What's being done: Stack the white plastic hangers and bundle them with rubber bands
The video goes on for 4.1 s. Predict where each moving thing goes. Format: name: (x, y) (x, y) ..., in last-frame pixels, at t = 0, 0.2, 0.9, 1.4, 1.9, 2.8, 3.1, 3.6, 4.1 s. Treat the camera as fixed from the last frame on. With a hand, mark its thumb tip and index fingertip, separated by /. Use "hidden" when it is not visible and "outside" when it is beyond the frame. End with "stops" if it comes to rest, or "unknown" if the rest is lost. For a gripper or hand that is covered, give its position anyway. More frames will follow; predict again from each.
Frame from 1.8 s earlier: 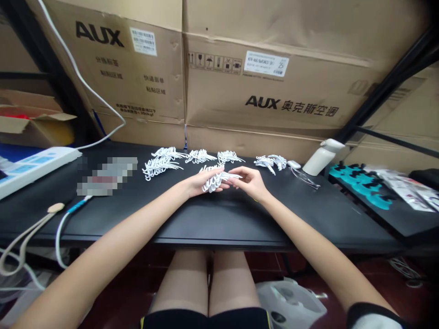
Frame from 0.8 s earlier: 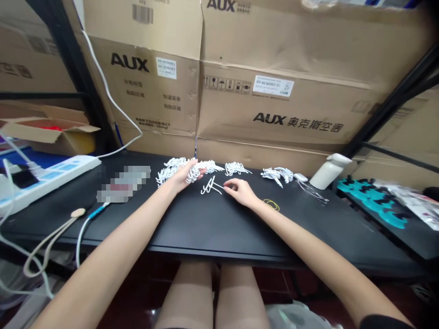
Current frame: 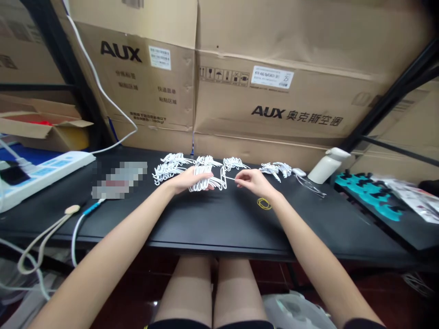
bunch of white plastic hangers: (202, 178) (203, 179) (205, 178) (208, 178) (207, 178) (190, 170) (194, 173) (198, 176) (202, 180)
single white plastic hanger: hidden hidden hidden hidden hidden (206, 182) (220, 188) (221, 188) (223, 183)
left hand: (215, 175)/(215, 178) (215, 176)/(215, 180) (216, 174)/(217, 177) (218, 174)/(220, 175) (218, 174)/(219, 173) (195, 157)/(196, 160) (204, 165)/(203, 167) (211, 171)/(209, 173) (216, 180)/(216, 178)
right hand: (235, 181)/(236, 183) (232, 182)/(233, 184) (229, 181)/(231, 182) (232, 180)/(232, 182) (230, 181)/(228, 183) (214, 195)/(209, 192) (227, 188)/(226, 188) (228, 192)/(230, 195) (229, 189)/(229, 190)

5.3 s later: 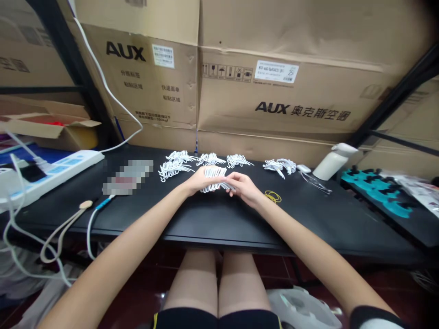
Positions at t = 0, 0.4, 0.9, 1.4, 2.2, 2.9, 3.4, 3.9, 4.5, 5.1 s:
left hand: (226, 179)/(223, 176) (226, 178)/(223, 177) (226, 179)/(223, 172) (226, 178)/(225, 178) (225, 181)/(224, 175) (224, 180)/(224, 175) (226, 180)/(224, 175) (223, 173)/(221, 170) (221, 168)/(220, 167) (220, 168)/(220, 164)
right hand: (224, 180)/(227, 182) (220, 186)/(221, 183) (221, 186)/(219, 185) (221, 186)/(221, 188) (221, 187)/(223, 189) (221, 188)/(224, 189) (221, 188)/(224, 188) (239, 170)/(240, 169) (275, 194)/(273, 192) (272, 191)/(274, 192)

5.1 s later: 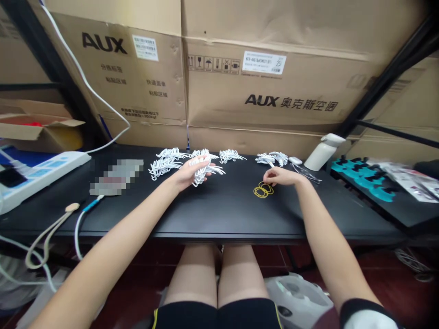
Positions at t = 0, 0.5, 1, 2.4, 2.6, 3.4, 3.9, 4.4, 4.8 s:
bunch of white plastic hangers: (202, 170) (203, 171) (206, 173) (213, 180) (212, 179) (207, 174) stops
yellow rubber band: (267, 186) (258, 165) hidden (231, 192) (231, 192) (231, 191) (232, 192) (231, 187) (239, 173)
left hand: (211, 163)/(211, 159) (212, 166)/(211, 159) (219, 171)/(216, 164) (225, 180)/(223, 166) (225, 180)/(223, 170) (217, 168)/(213, 166) stops
right hand: (263, 184)/(266, 184) (260, 162)/(261, 161) (228, 183)/(227, 165) (227, 185)/(227, 184) (227, 185)/(227, 184) (231, 190)/(231, 189) (232, 188)/(234, 188) (232, 187)/(234, 187) (241, 170)/(243, 167)

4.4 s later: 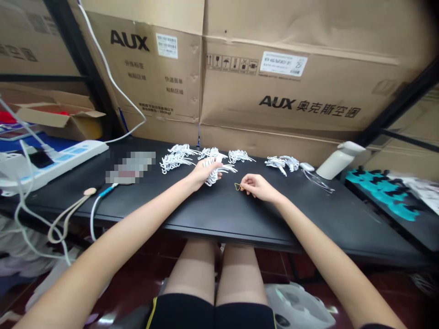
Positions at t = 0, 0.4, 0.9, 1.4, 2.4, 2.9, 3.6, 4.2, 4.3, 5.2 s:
bunch of white plastic hangers: (214, 171) (214, 170) (215, 169) (221, 178) (211, 166) (211, 169) (210, 170) (212, 171) (216, 171) (218, 174)
yellow rubber band: (238, 186) (248, 174) (250, 170) (241, 172) (222, 176) (224, 174) (220, 171) (221, 174) (223, 173) (227, 173)
left hand: (224, 165)/(221, 163) (224, 165)/(220, 163) (226, 168)/(222, 160) (234, 175)/(233, 164) (219, 160)/(211, 154) (218, 158)/(213, 154) (219, 158)/(213, 154) (220, 158)/(215, 156) (223, 161)/(220, 159) (230, 168)/(228, 159)
right hand: (239, 186)/(241, 187) (250, 171)/(252, 168) (251, 169)/(257, 168) (231, 191)/(232, 171) (228, 186)/(225, 184) (230, 181)/(226, 176) (221, 178)/(221, 175) (224, 183)/(222, 182) (226, 179)/(227, 179) unknown

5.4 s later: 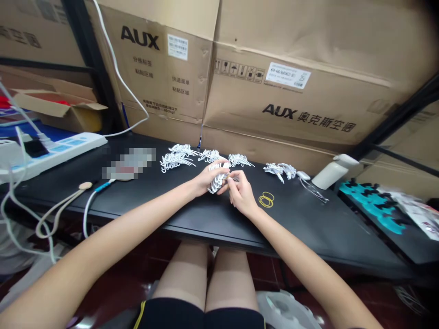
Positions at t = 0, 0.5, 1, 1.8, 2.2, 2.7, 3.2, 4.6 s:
bunch of white plastic hangers: (218, 177) (217, 176) (220, 181) (223, 182) (224, 179) (225, 181) (225, 183) (228, 191)
yellow rubber band: (228, 176) (233, 182) (235, 178) (237, 175) (238, 174) (236, 173) hidden hidden
left hand: (230, 172)/(229, 162) (228, 173)/(226, 165) (230, 177)/(229, 174) (230, 180)/(233, 174) (233, 180)/(235, 175) (234, 178)/(236, 173) (235, 182)/(235, 171) (233, 204)/(230, 185)
right hand: (228, 180)/(229, 181) (241, 171)/(243, 182) (241, 170)/(241, 179) (239, 171)/(238, 180) (247, 168)/(240, 164) (240, 173)/(238, 165) (241, 174)/(239, 166) (229, 195)/(230, 174)

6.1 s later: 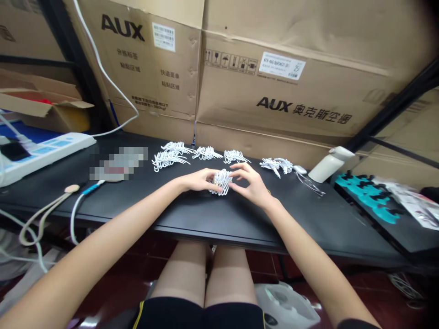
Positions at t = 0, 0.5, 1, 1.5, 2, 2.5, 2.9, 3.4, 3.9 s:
left hand: (224, 192)/(229, 184) (226, 189)/(226, 185) (227, 185)/(230, 178) (230, 191)/(231, 182) (229, 189)/(233, 184) (227, 189)/(234, 175) (225, 187)/(230, 162) (226, 186)/(229, 163) (228, 181)/(227, 175)
right hand: (230, 184)/(229, 179) (232, 184)/(231, 185) (231, 183)/(230, 181) (229, 183)/(227, 181) (229, 184)/(228, 185) (238, 171)/(237, 170) (232, 171)/(233, 168) (228, 187)/(233, 165) (230, 189)/(231, 163)

